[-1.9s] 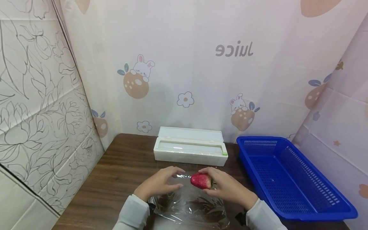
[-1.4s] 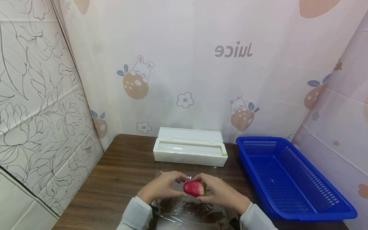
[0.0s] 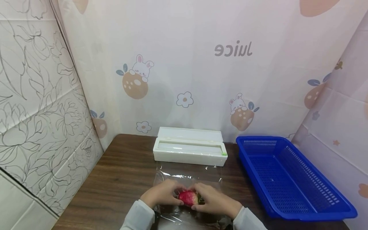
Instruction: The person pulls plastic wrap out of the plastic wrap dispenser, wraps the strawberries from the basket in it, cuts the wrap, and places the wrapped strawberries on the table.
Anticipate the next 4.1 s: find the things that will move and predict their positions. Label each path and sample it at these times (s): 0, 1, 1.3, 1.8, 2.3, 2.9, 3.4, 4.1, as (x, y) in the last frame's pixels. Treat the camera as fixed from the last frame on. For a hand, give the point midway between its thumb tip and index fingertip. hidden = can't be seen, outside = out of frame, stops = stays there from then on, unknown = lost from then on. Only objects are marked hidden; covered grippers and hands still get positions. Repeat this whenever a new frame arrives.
left hand: (191, 199) (189, 205) (189, 205) (189, 204) (182, 204) (179, 224) (178, 222) (179, 215)
right hand: (195, 201) (194, 206) (195, 205) (197, 204) (206, 203) (215, 227) (217, 227) (218, 214)

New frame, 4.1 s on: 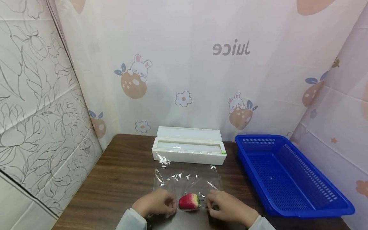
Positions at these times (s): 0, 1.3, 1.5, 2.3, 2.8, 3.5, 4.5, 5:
red strawberry: (189, 201) (191, 202) (190, 201) (189, 195) (188, 194) (188, 195) (188, 193) (188, 190)
clear plastic wrap sheet: (187, 188) (188, 183) (188, 182) (188, 181) stops
left hand: (178, 214) (198, 203) (197, 202) (197, 198) (196, 195) (192, 191) stops
right hand: (217, 212) (217, 207) (218, 204) (203, 209) (200, 201) (197, 198) (197, 192) (197, 193)

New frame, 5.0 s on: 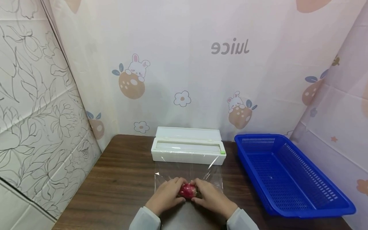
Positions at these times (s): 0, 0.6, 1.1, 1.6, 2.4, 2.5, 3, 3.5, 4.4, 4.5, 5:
red strawberry: (188, 191) (187, 188) (187, 186) (186, 185) (187, 181) (187, 181) (187, 181) (189, 180) (189, 177) (189, 177) (188, 173)
clear plastic wrap sheet: (188, 179) (188, 177) (188, 176) (187, 175) (188, 173) (188, 173) (188, 172) (189, 171) stops
left hand: (192, 193) (191, 190) (190, 188) (190, 188) (189, 182) (189, 182) (191, 183) (195, 183) (195, 179) (195, 179) (195, 175)
right hand: (197, 194) (196, 191) (195, 188) (195, 188) (194, 183) (194, 182) (195, 181) (197, 182) (204, 177) (204, 176) (199, 171)

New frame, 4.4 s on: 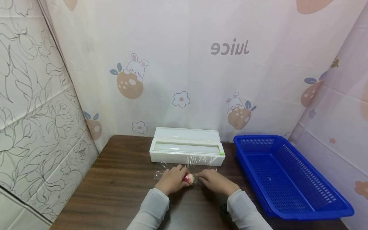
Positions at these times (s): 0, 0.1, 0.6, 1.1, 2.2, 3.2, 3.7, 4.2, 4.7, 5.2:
red strawberry: (187, 179) (188, 178) (187, 175) (186, 173) (186, 171) stops
clear plastic wrap sheet: (189, 172) (189, 172) (188, 170) (187, 169) (186, 169) (186, 168) (185, 168) (184, 168) (183, 169) (181, 169)
left hand: (194, 181) (194, 180) (194, 177) (193, 174) (191, 171) (190, 168) (189, 167) (189, 168) (181, 169) (163, 160)
right hand: (202, 178) (203, 177) (198, 173) (194, 176) (194, 171) (194, 169) (193, 167) stops

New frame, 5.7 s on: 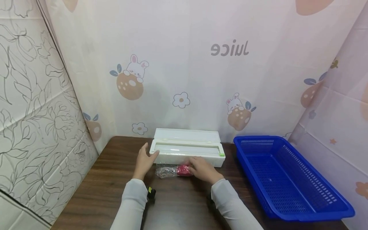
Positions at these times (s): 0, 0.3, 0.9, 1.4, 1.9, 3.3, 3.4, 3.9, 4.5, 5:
right hand: (192, 167) (192, 167) (191, 167) (203, 155) (220, 150) (222, 156) stops

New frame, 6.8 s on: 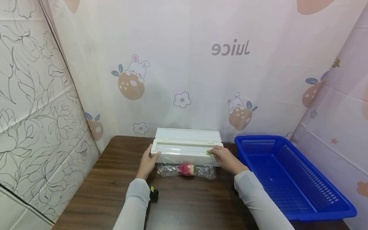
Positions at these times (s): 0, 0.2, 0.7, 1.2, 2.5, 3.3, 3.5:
green slide cutter: (210, 153) (210, 153) (209, 153) (209, 153) (204, 153) (201, 152) (199, 152)
right hand: (217, 155) (216, 155) (214, 154) (212, 155) (209, 156) stops

